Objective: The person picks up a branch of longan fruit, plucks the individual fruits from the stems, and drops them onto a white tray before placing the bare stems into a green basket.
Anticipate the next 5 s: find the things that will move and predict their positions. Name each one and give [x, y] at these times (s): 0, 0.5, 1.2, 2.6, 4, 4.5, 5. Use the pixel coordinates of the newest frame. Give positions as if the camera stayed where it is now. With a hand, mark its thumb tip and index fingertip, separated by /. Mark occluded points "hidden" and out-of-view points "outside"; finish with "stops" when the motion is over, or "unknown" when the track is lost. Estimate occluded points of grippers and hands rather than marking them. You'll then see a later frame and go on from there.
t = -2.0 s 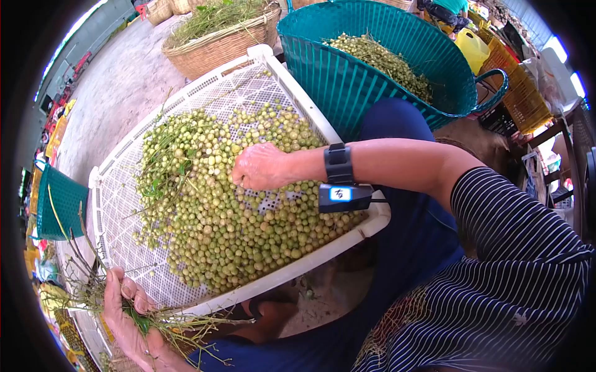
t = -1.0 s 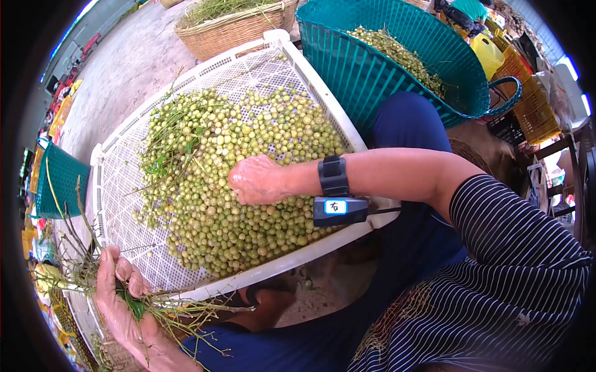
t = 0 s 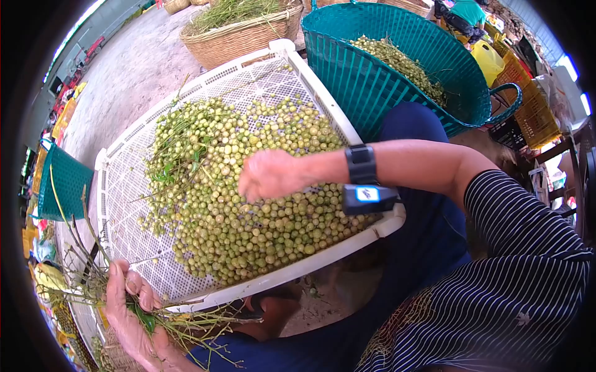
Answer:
bundle of bare longan stems: [151, 317] [150, 313] [150, 314] [168, 299] [163, 309] [165, 304] [167, 306]
left hand: [106, 262]/[121, 264] [115, 263]/[125, 263] [114, 265]/[127, 261] [138, 243]/[148, 249] [130, 252]/[141, 256] [139, 249]/[148, 255] [135, 249]/[145, 254]
right hand: [252, 202]/[249, 204] [256, 226]/[249, 235] [224, 182]/[229, 185] [246, 173]/[253, 170] [240, 152]/[247, 155] [235, 157]/[241, 158] [227, 168]/[230, 167]

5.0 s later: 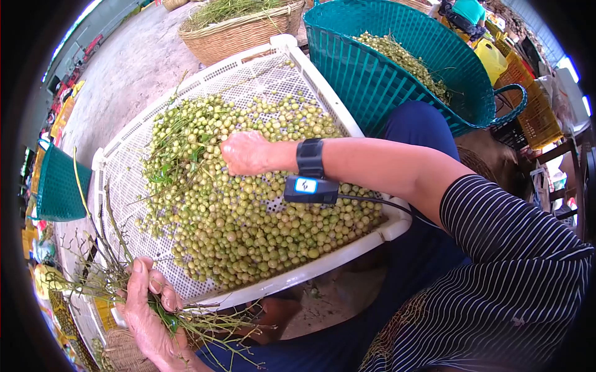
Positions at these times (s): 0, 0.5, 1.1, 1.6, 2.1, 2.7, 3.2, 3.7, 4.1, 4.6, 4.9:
bundle of bare longan stems: [169, 317] [167, 318] [166, 322] [166, 321] [167, 322] [167, 323] [165, 324] [163, 325] [166, 317] [235, 278] [227, 249]
handful of small green longans: hidden hidden hidden hidden hidden hidden [235, 155] [324, 121] [430, 97] hidden hidden
right hand: [227, 168]/[230, 168] [232, 173]/[234, 172] [234, 178]/[241, 177] [236, 181]/[238, 175] [213, 181]/[217, 179] [229, 183]/[232, 188] [219, 164]/[222, 167] [223, 169]/[228, 172] [401, 79]/[405, 95] [460, 140]/[456, 130] [244, 307]/[226, 214]

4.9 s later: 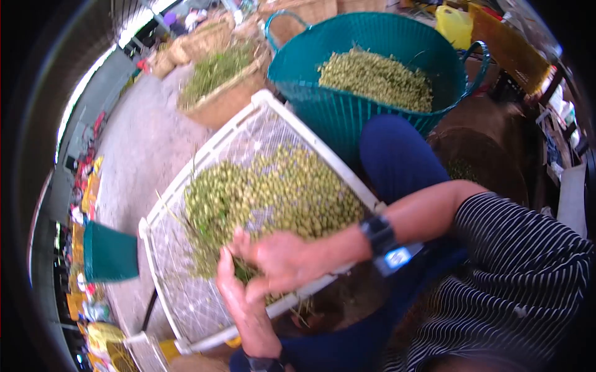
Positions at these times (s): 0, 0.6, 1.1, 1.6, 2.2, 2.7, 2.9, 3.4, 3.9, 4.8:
bundle of bare longan stems: [242, 270] [187, 107] hidden hidden hidden hidden hidden hidden hidden hidden
longan branch with fruit: hidden hidden [196, 192] [198, 193] [210, 214] [240, 240] [256, 250] [224, 250] [238, 235] [220, 259]
left hand: [225, 252]/[238, 239] [202, 265]/[207, 250] [224, 266]/[226, 262] [213, 277]/[219, 276] [219, 269]/[225, 269] [239, 241]/[248, 246] [247, 239]/[249, 243] [211, 244]/[202, 234] [222, 223]/[226, 217] [186, 242]/[197, 242]
right hand: [252, 301]/[239, 249] [169, 98]/[177, 108] [224, 129]/[233, 136] [222, 179]/[215, 176] [250, 199]/[250, 197] [271, 250]/[272, 247] [285, 255]/[284, 255] [256, 202]/[258, 203] [248, 225]/[239, 230] [250, 197]/[256, 204]

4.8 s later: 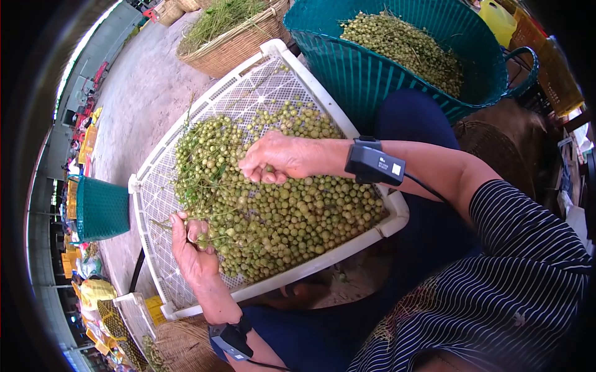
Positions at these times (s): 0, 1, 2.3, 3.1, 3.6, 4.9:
longan branch with fruit: [207, 237] [207, 237] [215, 228] [212, 224] [215, 221] [219, 224]
handful of small green longans: [268, 169] hidden hidden hidden [246, 182] hidden
left hand: [169, 217]/[181, 217] [161, 222]/[175, 221] [170, 214]/[190, 214] [178, 210]/[196, 210] [179, 211]/[197, 210] [191, 208]/[205, 213]
right hand: [245, 166]/[252, 175] [245, 221]/[247, 216] [239, 220]/[240, 217] [238, 222]/[241, 217] [236, 178]/[234, 193] [246, 203]/[253, 204]

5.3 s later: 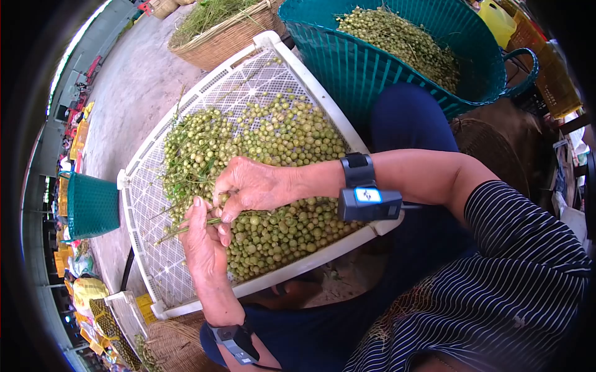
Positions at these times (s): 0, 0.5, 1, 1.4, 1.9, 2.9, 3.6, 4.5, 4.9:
longan branch with fruit: [207, 223] [219, 221] [213, 224] [221, 238] [198, 246] [204, 245] hidden [190, 246] [195, 239]
left hand: [192, 197]/[205, 206] [207, 202]/[207, 206] [187, 205]/[197, 209] [190, 215]/[196, 211] [158, 215]/[172, 216] unknown
right hand: [227, 217]/[226, 212] [249, 187]/[253, 181] [262, 211]/[268, 204] [273, 244]/[277, 238] [237, 215]/[235, 212] [229, 240]/[243, 240] [229, 219]/[232, 225] [236, 209]/[236, 213] [236, 242]/[252, 242]

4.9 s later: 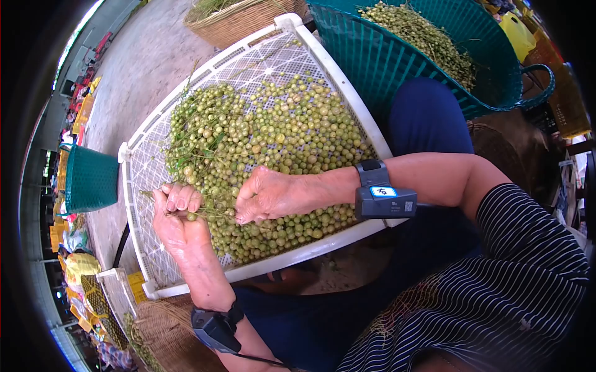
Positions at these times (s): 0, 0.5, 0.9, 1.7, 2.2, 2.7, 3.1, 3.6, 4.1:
longan branch with fruit: [197, 215] [193, 195] [173, 197] [171, 200] [181, 195] [185, 202] [184, 202] [197, 199] [160, 221]
handful of small green longans: [272, 177] [270, 178] [271, 157] [270, 183] hidden hidden hidden hidden hidden
left hand: [151, 190]/[164, 190] [173, 191]/[174, 187] [147, 196]/[148, 193] [148, 194]/[151, 197] [168, 182]/[171, 190] [162, 188]/[164, 197] [152, 196]/[156, 195] [164, 192]/[173, 190] [156, 210]/[160, 207]
right hand: [242, 221]/[259, 223] [249, 179]/[270, 188] [248, 154]/[249, 165] [240, 197]/[242, 200] [241, 208]/[257, 194] [249, 194]/[261, 188] [402, 125]/[400, 121] [469, 139]/[469, 115] [188, 214]/[195, 214]

